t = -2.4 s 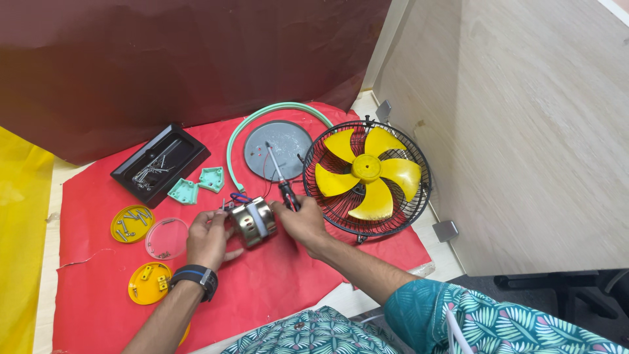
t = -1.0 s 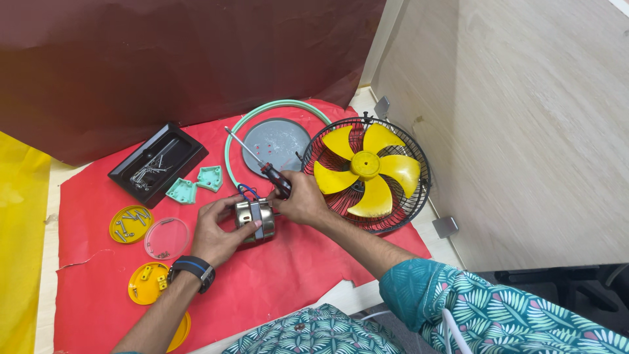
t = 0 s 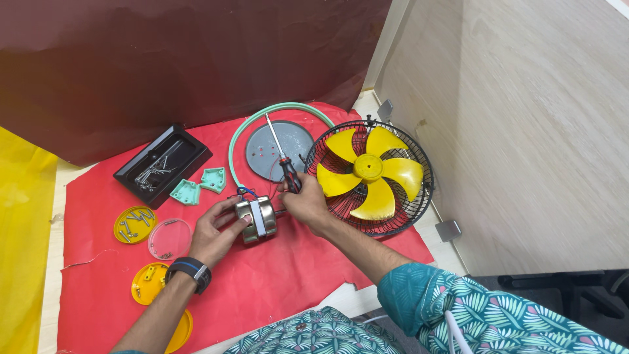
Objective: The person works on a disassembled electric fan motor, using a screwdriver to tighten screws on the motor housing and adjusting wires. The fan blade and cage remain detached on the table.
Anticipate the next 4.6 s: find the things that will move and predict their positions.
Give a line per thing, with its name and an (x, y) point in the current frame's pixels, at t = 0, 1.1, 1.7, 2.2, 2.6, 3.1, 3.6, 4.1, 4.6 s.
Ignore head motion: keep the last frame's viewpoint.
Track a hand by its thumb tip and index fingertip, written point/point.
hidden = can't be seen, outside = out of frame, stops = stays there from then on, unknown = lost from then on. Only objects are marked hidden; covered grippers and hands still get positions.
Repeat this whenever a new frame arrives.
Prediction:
metal fan motor: (257, 219) (231, 218) (220, 220) (243, 215) (246, 210) stops
screwdriver with black and red handle: (283, 158) (268, 170) (280, 164) (265, 174) (246, 177) (240, 182) (241, 181) (248, 178) (240, 179)
small metal screw: hidden hidden hidden hidden hidden hidden hidden (163, 206) (223, 203)
left hand: (248, 220)/(238, 197) (203, 216)/(212, 203) (195, 222)/(203, 208) (223, 216)/(225, 199) (235, 211)/(234, 195) (167, 218)/(163, 210) (135, 234)/(129, 229) (170, 205)/(166, 200) (231, 197)/(227, 194)
right hand: (282, 195)/(282, 190) (257, 213)/(274, 199) (276, 197)/(282, 193) (264, 212)/(268, 207) (242, 220)/(256, 202) (241, 226)/(251, 195) (243, 227)/(255, 201) (247, 225)/(260, 205) (248, 223)/(263, 210)

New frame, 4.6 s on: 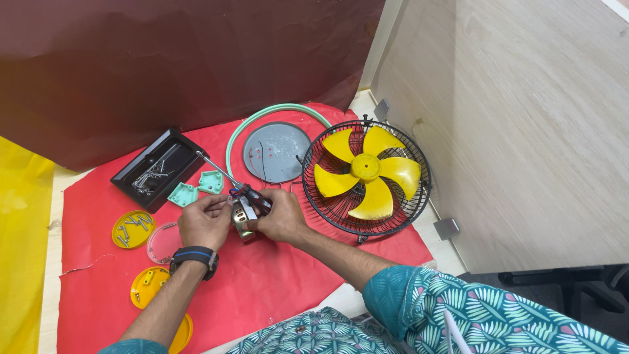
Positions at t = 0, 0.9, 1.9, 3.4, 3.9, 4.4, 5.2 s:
screwdriver with black and red handle: (237, 184) (235, 182) (238, 181) (237, 182) (284, 163) (265, 167) (256, 169)
right hand: (245, 228)/(260, 214) (245, 229)/(262, 213) (243, 229)/(262, 212) (243, 229)/(261, 212) (276, 200)/(280, 194) (271, 202)/(267, 199) (245, 217)/(261, 201)

